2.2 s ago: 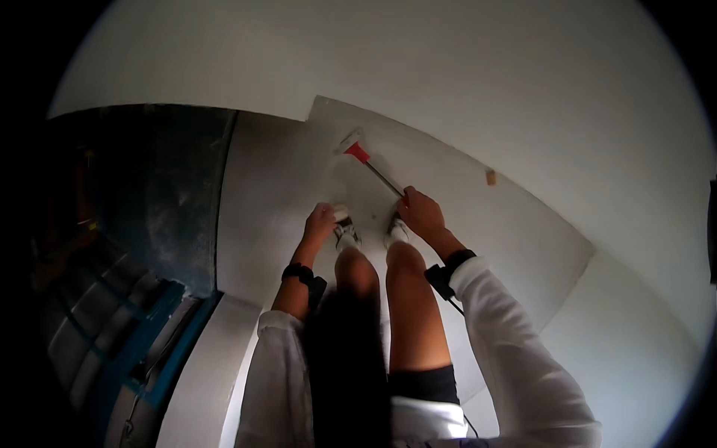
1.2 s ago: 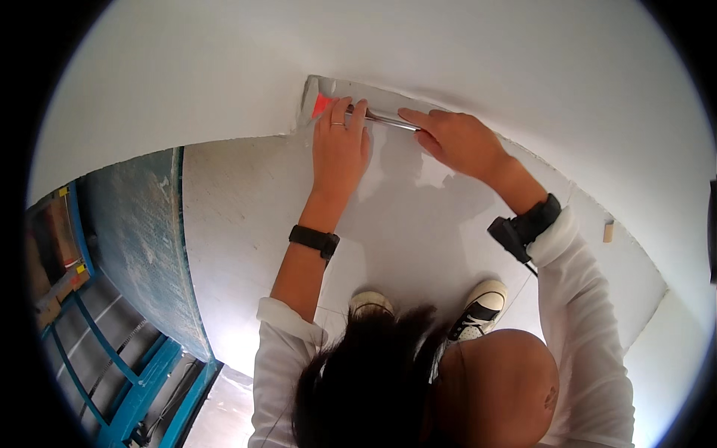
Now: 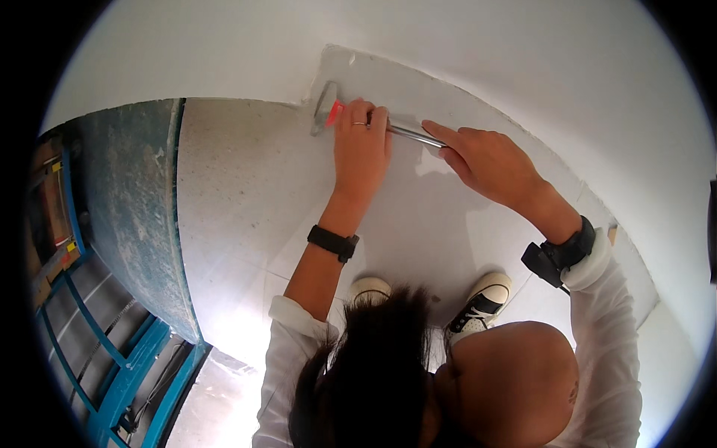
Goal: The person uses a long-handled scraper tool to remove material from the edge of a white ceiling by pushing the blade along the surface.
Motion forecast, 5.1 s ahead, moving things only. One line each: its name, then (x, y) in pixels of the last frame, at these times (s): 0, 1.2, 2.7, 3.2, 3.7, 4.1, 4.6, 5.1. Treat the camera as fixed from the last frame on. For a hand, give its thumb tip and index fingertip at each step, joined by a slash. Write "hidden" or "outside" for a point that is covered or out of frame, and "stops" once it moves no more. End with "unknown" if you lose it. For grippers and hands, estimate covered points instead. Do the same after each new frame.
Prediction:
red-handled metal scraper: (395, 130) (382, 141) (381, 141) (382, 135) (388, 131) (398, 134) (385, 121) (386, 133)
left hand: (382, 126)/(384, 115) (367, 141)/(371, 125) (362, 135)/(372, 122) (357, 130)/(366, 115) (366, 128)/(373, 114) (374, 132)/(381, 119) (362, 122)/(369, 106) (363, 132)/(371, 117)
right hand: (448, 153)/(434, 129) (423, 174)/(410, 142) (425, 173)/(414, 142) (425, 160)/(412, 132) (435, 158)/(423, 128) (446, 155)/(435, 134) (431, 139)/(423, 125) (435, 157)/(421, 135)

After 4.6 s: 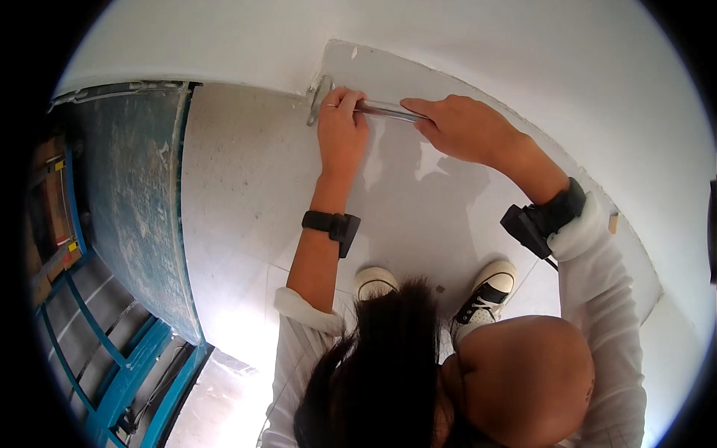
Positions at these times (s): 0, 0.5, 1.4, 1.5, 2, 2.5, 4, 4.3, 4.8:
red-handled metal scraper: (379, 110) (379, 122) (388, 112) (380, 111) (387, 144) (384, 119) (376, 86) (380, 85) (381, 100)
left hand: (357, 112)/(363, 97) (357, 122)/(365, 108) (368, 114)/(376, 102) (361, 116)/(369, 105) (361, 139)/(371, 126) (361, 118)/(370, 104) (357, 89)/(365, 76) (359, 90)/(367, 76) (358, 102)/(366, 89)
right hand: (423, 124)/(415, 112) (428, 142)/(414, 122) (433, 130)/(417, 108) (425, 135)/(410, 111) (418, 166)/(408, 141) (422, 139)/(412, 119) (426, 93)/(418, 90) (428, 92)/(420, 85) (428, 108)/(420, 103)

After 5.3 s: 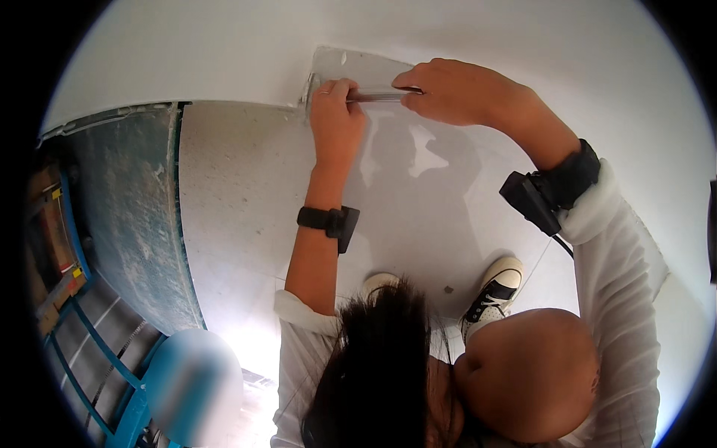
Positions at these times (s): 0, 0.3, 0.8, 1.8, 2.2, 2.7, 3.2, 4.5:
red-handled metal scraper: (367, 96) (372, 110) (370, 96) (380, 103) (443, 133) (441, 134) (485, 165) (558, 216)
left hand: (349, 104)/(356, 89) (350, 110)/(356, 97) (347, 103)/(354, 89) (354, 103)/(365, 87) (411, 124)/(422, 114) (410, 123)/(425, 114) (458, 151)/(471, 144) (500, 193)/(498, 184)
right hand: (413, 98)/(406, 88) (424, 116)/(418, 109) (413, 102)/(405, 90) (430, 122)/(421, 110) (481, 166)/(471, 145) (478, 170)/(474, 157) (514, 200)/(507, 187) (567, 248)/(565, 234)

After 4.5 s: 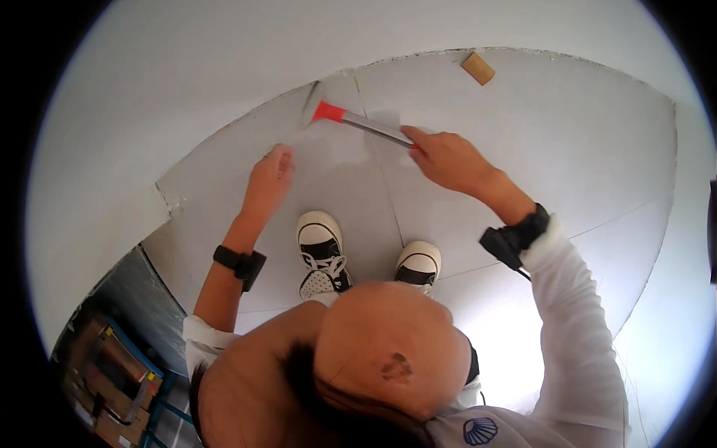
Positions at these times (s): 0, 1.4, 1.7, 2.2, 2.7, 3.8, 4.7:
red-handled metal scraper: (370, 127) (379, 144) (379, 135) (371, 143) (402, 153) (411, 95) (354, 114)
left hand: (291, 159)/(290, 152) (356, 141)/(370, 122) (354, 133)/(366, 115) (350, 140)/(366, 122) (378, 141)/(398, 129) (404, 116)/(407, 104) (278, 140)/(295, 130)
right hand: (416, 149)/(411, 134) (419, 166)/(415, 153) (417, 159)/(412, 142) (408, 170)/(405, 157) (429, 192)/(433, 183) (461, 156)/(461, 114) (385, 95)/(392, 94)

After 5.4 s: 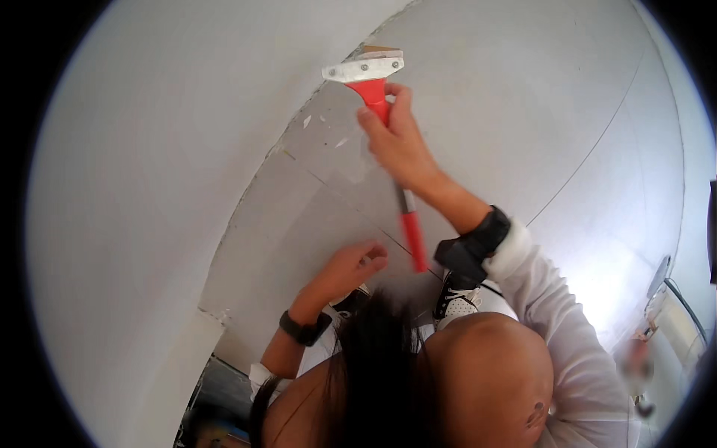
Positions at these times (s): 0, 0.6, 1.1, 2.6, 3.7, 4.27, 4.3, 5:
red-handled metal scraper: (394, 162) (394, 137) (376, 126) (428, 160) (391, 145) (394, 151) (390, 149) (409, 136)
left hand: (383, 258)/(382, 251) (351, 184)/(351, 184) (350, 141)/(344, 122) (391, 113)/(406, 115) (330, 106)/(351, 116) (329, 116)/(350, 126) (325, 117)/(347, 126) (348, 92)/(367, 107)
right hand: (361, 109)/(377, 94) (358, 124)/(367, 120) (348, 115)/(354, 105) (414, 125)/(400, 125) (418, 149)/(423, 171) (421, 149)/(433, 174) (418, 148)/(429, 173) (441, 148)/(449, 172)

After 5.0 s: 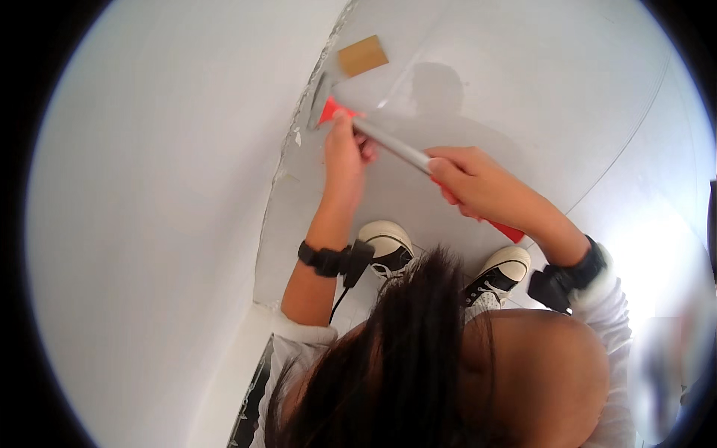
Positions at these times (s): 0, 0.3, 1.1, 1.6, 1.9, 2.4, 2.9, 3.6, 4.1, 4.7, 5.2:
red-handled metal scraper: (403, 150) (403, 164) (387, 164) (387, 167) (409, 135) (428, 123) (425, 108) (418, 121) (448, 137) (449, 169) (403, 85)
small brown cardboard piece: (362, 56) (362, 56) (362, 56) (362, 56) (362, 56) (362, 56) (362, 56) (362, 56) (362, 56) (479, 131) hidden
left hand: (335, 109)/(360, 118) (334, 130)/(357, 135) (318, 140)/(340, 143) (317, 140)/(341, 143) (339, 93)/(363, 99) (352, 78)/(378, 90) (354, 69)/(378, 82) (351, 70)/(371, 84) (369, 90)/(372, 104) (450, 101)/(444, 87) (356, 84)/(379, 89)
right hand: (433, 168)/(447, 192) (432, 168)/(448, 192) (408, 164)/(428, 188) (408, 169)/(430, 191) (438, 145)/(447, 172) (458, 138)/(462, 166) (456, 123)/(466, 150) (438, 123)/(452, 155) (471, 147)/(471, 171) (482, 204)/(488, 205) (441, 115)/(433, 92)

